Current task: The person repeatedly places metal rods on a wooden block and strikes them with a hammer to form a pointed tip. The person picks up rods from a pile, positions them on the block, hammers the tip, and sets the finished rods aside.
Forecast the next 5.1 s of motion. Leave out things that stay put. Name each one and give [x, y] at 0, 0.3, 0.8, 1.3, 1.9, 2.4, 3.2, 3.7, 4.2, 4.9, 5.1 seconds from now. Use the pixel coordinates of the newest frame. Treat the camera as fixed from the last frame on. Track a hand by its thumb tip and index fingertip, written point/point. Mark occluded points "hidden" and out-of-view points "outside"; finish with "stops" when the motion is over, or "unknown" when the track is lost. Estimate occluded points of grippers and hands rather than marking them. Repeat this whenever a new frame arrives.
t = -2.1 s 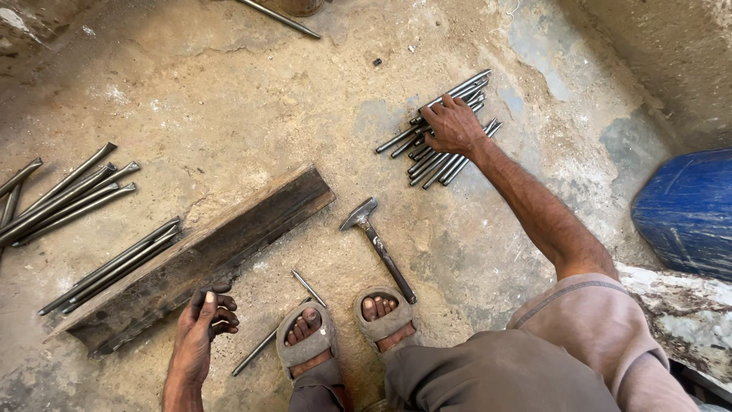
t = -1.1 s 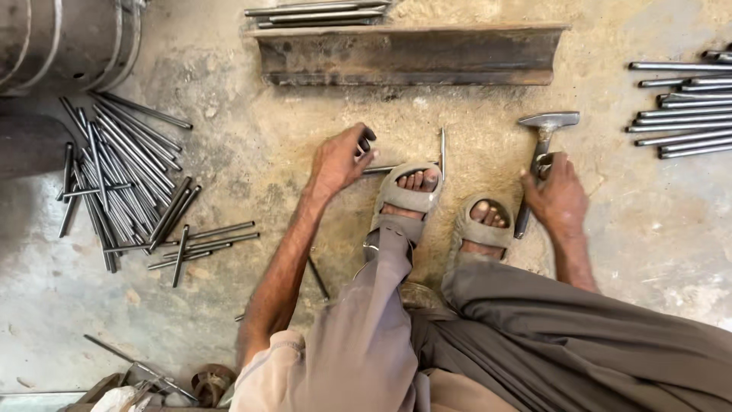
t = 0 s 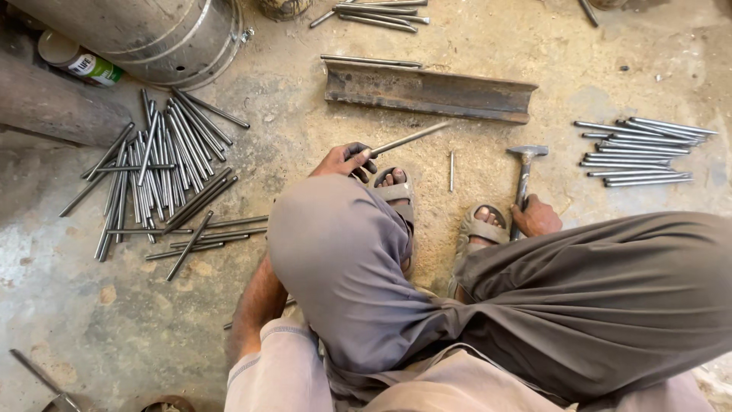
hammer with dark handle: [524, 181] [532, 175] [530, 181] [533, 195] [527, 193] [538, 187] [538, 170] [542, 164] stops
long rusty steel rail block: [428, 93] [428, 93] [428, 93] [428, 93] [428, 93] [428, 93] [428, 93] [431, 103] [426, 110] stops
steel rod with flattened tip: [398, 142] [403, 122] [392, 79] [388, 37] [385, 37] [385, 37] [385, 37] [385, 37] [385, 37] [385, 37] hidden
bunch of flat-tipped steel rods: [371, 61] [371, 61] [371, 61] [371, 61] [371, 61] [371, 61] [371, 61] [371, 61] [371, 61] [370, 75] [375, 44]
left hand: [369, 155]/[372, 156] [369, 143]/[378, 149] [359, 101]/[360, 101] [372, 41]/[368, 30] [276, 142]/[260, 132] [221, 207]/[210, 187] [276, 145]/[259, 131] [334, 71]/[316, 55] [322, 75]/[316, 70] [400, 73]/[370, 86] [407, 52]/[390, 42]
right hand: [510, 205]/[529, 205] [519, 201]/[536, 200] [523, 215]/[536, 215] [528, 233]/[541, 233] [532, 224]/[546, 223] [541, 223]/[562, 219] [535, 184]/[558, 173] [528, 107]/[549, 100] [523, 127]/[536, 129] [545, 182]/[560, 180] [540, 183]/[556, 180]

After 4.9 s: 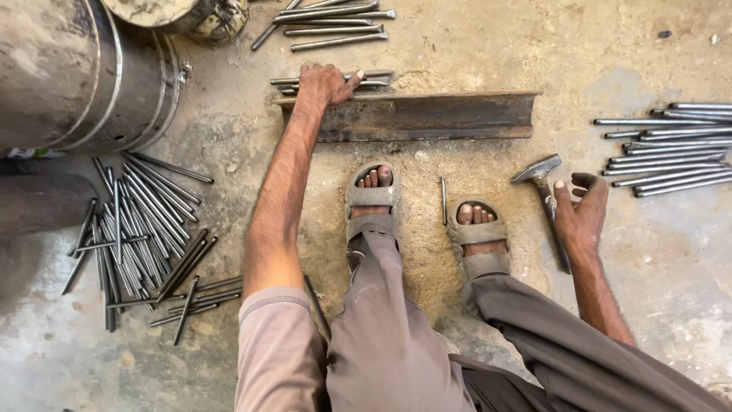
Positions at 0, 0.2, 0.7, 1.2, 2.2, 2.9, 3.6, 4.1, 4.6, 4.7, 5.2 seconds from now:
hammer with dark handle: [547, 200] [547, 200] [547, 200] [547, 200] [547, 200] [547, 200] [547, 200] [531, 218] [537, 210] [540, 208] [552, 218]
long rusty steel rail block: [408, 117] [408, 117] [408, 117] [404, 117] [417, 144] [427, 125] [419, 104] stops
bunch of flat-tipped steel rods: [333, 82] [329, 47] stops
steel rod: hidden hidden hidden hidden hidden hidden hidden [181, 261] [190, 262] [188, 260] [303, 128]
left hand: [369, 72]/[338, 88] [370, 50]/[351, 33] [344, 48]/[319, 44] [273, 106]/[266, 105] [299, 138]/[293, 145] [287, 118]/[293, 132] [242, 155]/[249, 173] [194, 251]/[181, 236] [223, 247]/[211, 226] [225, 245]/[210, 224] [255, 155]/[244, 153]
right hand: [558, 183]/[578, 177] [553, 186]/[572, 179] [539, 189]/[558, 182] [533, 138]/[546, 132] [543, 126]/[546, 142] [570, 91]/[560, 122] [563, 179]/[577, 179] [543, 223]/[560, 222] [565, 223]/[586, 217] [566, 222]/[587, 216] [560, 219]/[542, 226]

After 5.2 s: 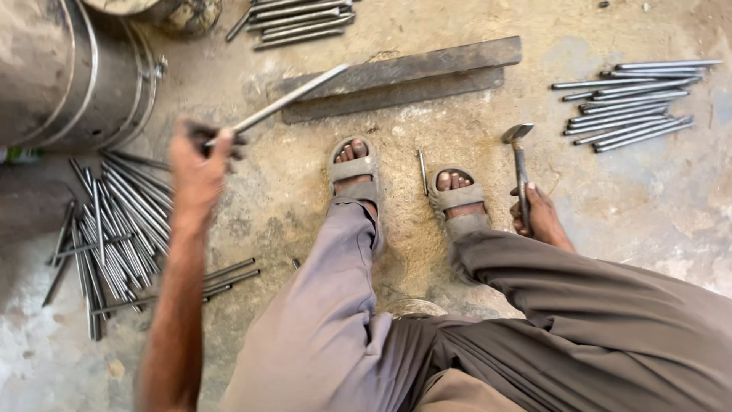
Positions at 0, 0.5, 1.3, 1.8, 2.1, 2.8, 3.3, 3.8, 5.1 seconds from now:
hammer with dark handle: [520, 169] [519, 168] [502, 75] [597, 71] [592, 75] [491, 81] [491, 94] [605, 83] [482, 86]
steel rod: [281, 103] [419, 80] [415, 92] [417, 91] [417, 92] [410, 92] [414, 91] [410, 93] [414, 84]
left hand: [236, 133]/[225, 132] [388, 91]/[386, 88] [390, 108]/[383, 106] [389, 109]/[382, 110] [388, 113]/[380, 115] [387, 106]/[379, 107] [388, 108]/[380, 102] [376, 109]/[371, 105] [382, 107]/[373, 109]
right hand: [532, 185]/[516, 195] [524, 189]/[513, 203] [506, 114]/[501, 132] [553, 107]/[565, 83] [576, 89]/[585, 57] [500, 115]/[511, 113] [497, 130]/[494, 147] [581, 89]/[573, 83] [486, 120]/[495, 130]

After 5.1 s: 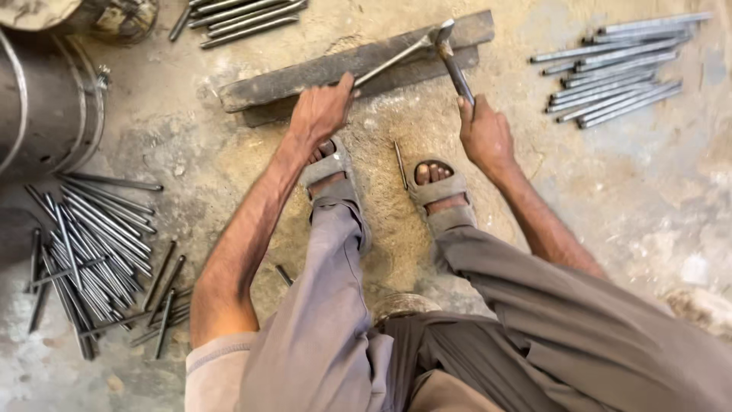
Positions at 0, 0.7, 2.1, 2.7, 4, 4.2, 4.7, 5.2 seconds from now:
hammer with dark handle: [453, 66] [449, 76] [467, 74] [454, 78] [437, 71] [444, 39] [447, 54] [452, 62]
steel rod: [382, 68] [355, 121] hidden hidden hidden hidden hidden hidden
steel rod: [117, 182] [117, 182] [112, 182] [193, 217] [373, 66] [375, 60] [375, 63] [368, 65]
left hand: [351, 95]/[342, 97] [338, 130]/[332, 129] [148, 188]/[129, 175] [197, 238]/[213, 243] [347, 84]/[336, 81] [350, 77]/[336, 77] [356, 67]/[341, 69] [350, 79]/[337, 79]
right hand: [462, 102]/[473, 111] [455, 108]/[465, 118] [472, 104]/[481, 110] [460, 108]/[469, 120] [451, 104]/[453, 124] [465, 83]/[463, 104] [470, 81]/[475, 84] [464, 100]/[471, 113]

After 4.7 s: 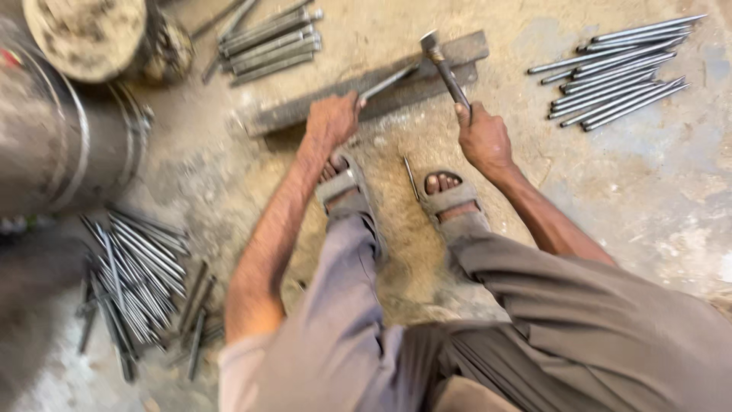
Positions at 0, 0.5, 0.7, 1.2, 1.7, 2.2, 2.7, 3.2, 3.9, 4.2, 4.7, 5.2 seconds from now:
hammer with dark handle: [447, 76] [452, 82] [480, 70] [450, 77] [542, 51] [521, 45] [448, 81] [432, 85] [446, 84] [434, 93] [482, 72] [437, 95]
steel rod: [381, 87] [375, 89] [374, 89] [378, 86] [379, 89] [373, 92] [366, 95] [356, 137] [378, 94] [375, 92] [375, 91] [363, 95]
left hand: [365, 93]/[352, 96] [361, 105]/[349, 105] [359, 111]/[351, 105] [347, 104]/[345, 104] [351, 110]/[351, 106] [348, 112]/[351, 102] [346, 106]/[349, 90] [360, 146]/[353, 139] [365, 113]/[355, 113] [362, 108]/[347, 117] [357, 107]/[345, 112] [366, 100]/[349, 104]
right hand: [470, 97]/[476, 99] [466, 115]/[474, 126] [489, 109]/[492, 123] [465, 117]/[468, 134] [529, 81]/[533, 69] [497, 82]/[494, 90] [463, 103]/[466, 111] [444, 113]/[450, 130] [461, 115]/[466, 136] [450, 121]/[454, 140] [472, 102]/[473, 100] [455, 117]/[465, 127]

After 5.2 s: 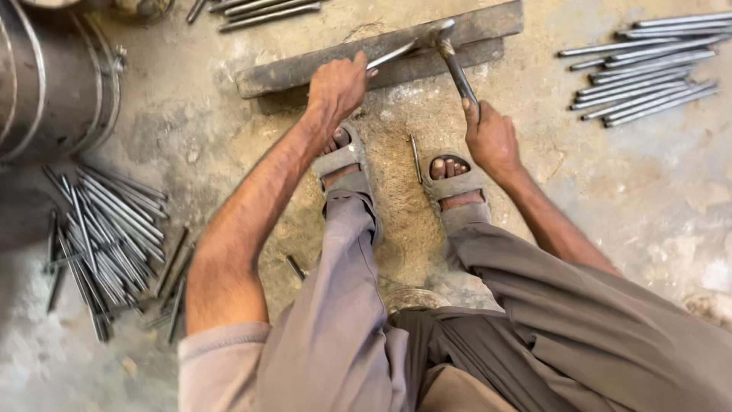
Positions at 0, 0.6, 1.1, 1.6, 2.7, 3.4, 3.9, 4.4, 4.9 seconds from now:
hammer with dark handle: [455, 69] [446, 52] [443, 66] [444, 58] [425, 76] [421, 81] [431, 77] [436, 67] [439, 71]
steel rod: [377, 63] [382, 61] [365, 129] [363, 68] [354, 64] [335, 114] [307, 79] [279, 44] [279, 44]
left hand: [376, 65]/[356, 68] [366, 71]/[355, 75] [366, 129]/[360, 130] [356, 80]/[344, 88] [363, 65]/[340, 68] [337, 108]/[335, 109] [263, 19]/outside [186, 224]/[164, 216] [182, 241]/[158, 227]
right hand: [473, 97]/[481, 109] [459, 89]/[467, 108] [454, 98]/[458, 117] [458, 92]/[465, 109] [444, 106]/[459, 110] [436, 113]/[447, 123] [444, 106]/[456, 118] [453, 102]/[466, 115] [455, 105]/[467, 119]

